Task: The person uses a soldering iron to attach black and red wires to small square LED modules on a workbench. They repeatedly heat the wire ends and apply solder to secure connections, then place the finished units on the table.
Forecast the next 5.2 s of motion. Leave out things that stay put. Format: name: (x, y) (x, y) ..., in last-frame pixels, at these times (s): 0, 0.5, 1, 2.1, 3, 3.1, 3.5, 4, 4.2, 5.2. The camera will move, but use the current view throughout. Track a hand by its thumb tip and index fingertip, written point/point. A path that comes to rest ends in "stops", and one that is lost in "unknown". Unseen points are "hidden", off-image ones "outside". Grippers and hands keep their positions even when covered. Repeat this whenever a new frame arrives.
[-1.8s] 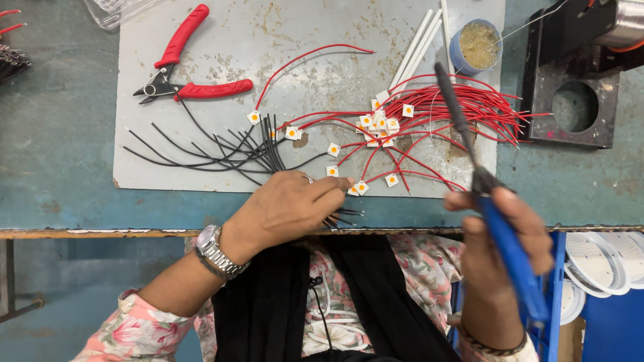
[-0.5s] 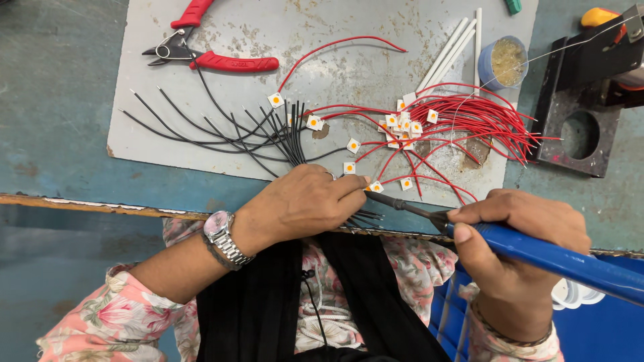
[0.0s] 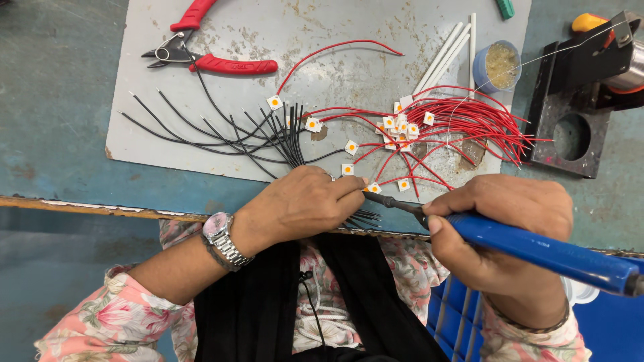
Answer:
blue soldering iron: (463, 225) (482, 228) (474, 224) (472, 222) (537, 181) (490, 168) (415, 163) (388, 155) (392, 150) (386, 143)
small bunch of black wires: (304, 171) (307, 173) (306, 173) (308, 173) (305, 172) (303, 172) (278, 158) (279, 153) (278, 150) (277, 159)
square LED module with red wire: hidden (368, 191) hidden hidden (366, 190) (365, 191) (353, 158) (359, 148) stops
square LED module with red wire: (374, 188) (374, 188) (374, 188) (374, 188) (374, 188) (374, 188) (374, 188) (364, 180) stops
left hand: (345, 205)/(344, 199) (348, 205)/(349, 197) (345, 206)/(344, 200) (349, 206)/(344, 201) (346, 205)/(344, 199) (345, 206)/(343, 199) (333, 196)/(334, 174) (329, 166)/(327, 141) (334, 159)/(334, 144) (327, 191)/(329, 179)
right hand: (434, 215)/(440, 208) (462, 217)/(472, 205) (449, 212)/(457, 208) (447, 213)/(455, 207) (540, 218)/(542, 194) (469, 198)/(479, 180) (374, 195)/(401, 180) (361, 186)/(379, 168) (360, 182)/(381, 161) (353, 179)/(375, 155)

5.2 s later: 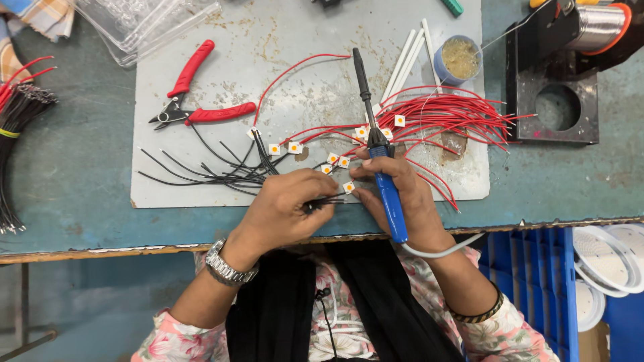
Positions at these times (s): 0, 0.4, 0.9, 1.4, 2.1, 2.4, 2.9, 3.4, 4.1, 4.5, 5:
blue soldering iron: (379, 151) (374, 154) (426, 169) (616, 223) (577, 199) (571, 195) (568, 189) (576, 188) (587, 201) (508, 209) (476, 202)
small bunch of black wires: (280, 184) (280, 192) (282, 195) (274, 196) (284, 196) (285, 197) (286, 197) (287, 196) (293, 195) stops
left hand: (331, 205)/(330, 193) (332, 222)/(325, 209) (329, 225)/(327, 210) (323, 234)/(319, 212) (336, 232)/(331, 210) (336, 233)/(333, 209) (340, 233)/(336, 207) (340, 233)/(337, 206) (347, 234)/(343, 201) (349, 236)/(342, 205) (353, 232)/(344, 208)
right hand: (357, 191)/(370, 163) (353, 195)/(366, 166) (404, 193)/(422, 168) outside/(633, 217) (581, 183)/(582, 191) (576, 181)/(575, 186) (577, 174)/(577, 176) (585, 175)/(580, 182) (603, 189)/(608, 188) (507, 197)/(516, 198) (449, 192)/(458, 196)

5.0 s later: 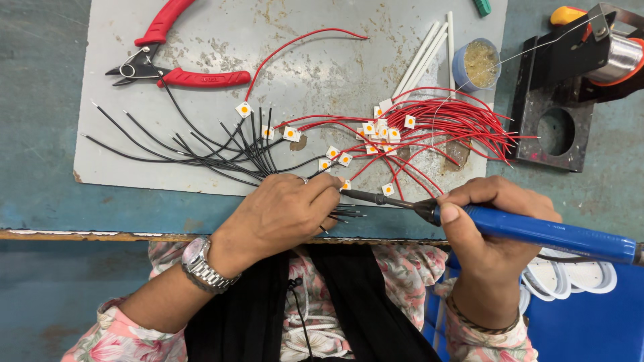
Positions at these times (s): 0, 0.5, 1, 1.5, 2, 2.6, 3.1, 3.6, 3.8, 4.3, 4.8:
blue soldering iron: (468, 216) (472, 218) (473, 221) (467, 231) (448, 227) (451, 230) (468, 233) (459, 230) (458, 229) (471, 227) (489, 181)
small bunch of black wires: (276, 181) (273, 180) (268, 185) (260, 184) (263, 182) (268, 187) (274, 188) stops
left hand: (332, 228)/(327, 201) (331, 228)/(324, 201) (326, 228)/(320, 202) (310, 231)/(312, 206) (317, 228)/(312, 206) (319, 228)/(318, 211) (324, 219)/(321, 211) (326, 216)/(320, 211) (325, 216)/(321, 212) (326, 218)/(325, 210) (326, 223)/(323, 206)
right hand: (444, 203)/(450, 206) (451, 205)/(457, 205) (453, 208)/(463, 206) (443, 218)/(455, 213) (420, 212)/(433, 209) (418, 216)/(434, 214) (443, 221)/(459, 212) (433, 217)/(445, 209) (432, 218)/(446, 210) (454, 219)/(468, 210) (473, 203)/(485, 174)

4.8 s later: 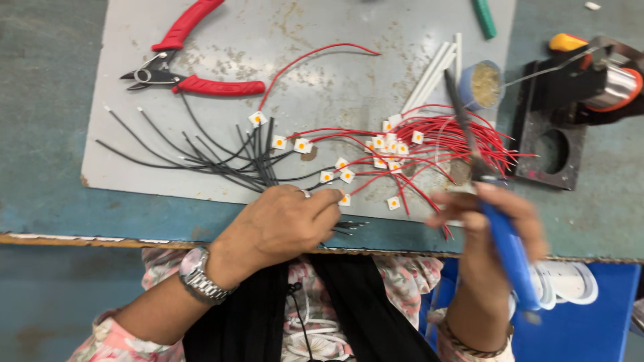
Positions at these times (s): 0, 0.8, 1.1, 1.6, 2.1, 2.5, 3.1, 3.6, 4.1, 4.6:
blue soldering iron: (489, 196) (402, 175) (390, 175) (377, 173) (378, 174) (473, 207) (526, 253) (520, 240) stops
small bunch of black wires: (278, 191) (280, 167) (270, 178) (268, 183) (264, 188) (262, 183) (279, 180) stops
square LED module with red wire: (344, 199) (354, 177) stops
square LED module with red wire: (393, 203) (365, 208) (364, 206) (367, 207) (361, 204) (355, 202) (362, 203) stops
left hand: (326, 231)/(324, 214) (323, 200)/(333, 184) (323, 204)/(329, 189) (313, 210)/(312, 202) (317, 217)/(314, 210) (322, 216)/(324, 201) (342, 225)/(343, 197) (345, 221)/(344, 198) stops
right hand: (474, 217)/(485, 189) (365, 193)/(390, 176) (354, 197)/(374, 181) (347, 200)/(367, 179) (348, 201)/(367, 182) (457, 225)/(480, 197) (538, 264)/(546, 255) (532, 248)/(538, 237) (538, 244)/(543, 233) (539, 243)/(541, 233)

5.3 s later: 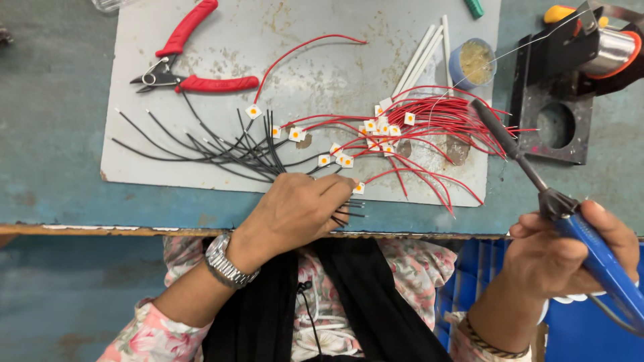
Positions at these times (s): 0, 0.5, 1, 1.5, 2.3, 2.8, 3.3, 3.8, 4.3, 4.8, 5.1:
blue soldering iron: (565, 216) (503, 233) (474, 226) (472, 224) (475, 226) (472, 224) (483, 225) (486, 132) (483, 133) (406, 111) (408, 120)
small bunch of black wires: (285, 177) (286, 183) (289, 184) (289, 185) (290, 185) (290, 185) (292, 185) (288, 184) (278, 169) (262, 141) (36, 38)
square LED module with red wire: (358, 188) (355, 191) (359, 189) (360, 191) (361, 192) (361, 192) (362, 193) (359, 192) (346, 154) hidden hidden
left hand: (341, 212)/(347, 189) (339, 216)/(339, 198) (336, 209)/(339, 202) (337, 210)/(339, 204) (340, 211)/(340, 206) (340, 213)/(342, 206) (341, 213)/(342, 205) (334, 217)/(340, 204) (341, 187)/(340, 165) (311, 121)/(307, 116) (101, 19)/(129, 10)
right hand: (581, 252)/(592, 220) (515, 228)/(530, 227) (457, 214)/(467, 207) (454, 211)/(462, 209) (462, 213)/(471, 211) (454, 211)/(464, 208) (472, 217)/(484, 220) (452, 156)/(478, 141) (426, 169)/(467, 143) (379, 159)/(391, 125) (373, 162)/(394, 135)

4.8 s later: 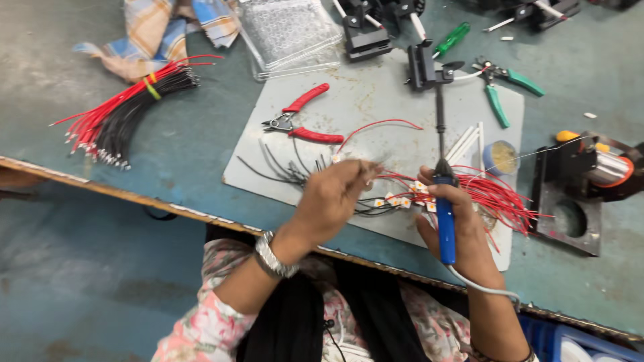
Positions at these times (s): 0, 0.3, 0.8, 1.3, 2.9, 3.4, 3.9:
blue soldering iron: (444, 181) (444, 189) (467, 206) (478, 209) (479, 229) (480, 249) (482, 267)
small bunch of black wires: (332, 179) (258, 87) (298, 185) (247, 190) hidden hidden hidden
left hand: (369, 173)/(366, 169) (304, 85)/(306, 82) (341, 219)/(334, 205) (325, 200)/(302, 166) unknown
right hand: (414, 217)/(431, 189) (408, 220)/(432, 198) (424, 230)/(456, 215) (430, 233)/(468, 218) (430, 246)/(471, 237) (441, 238)/(473, 225) (435, 268)/(476, 260)

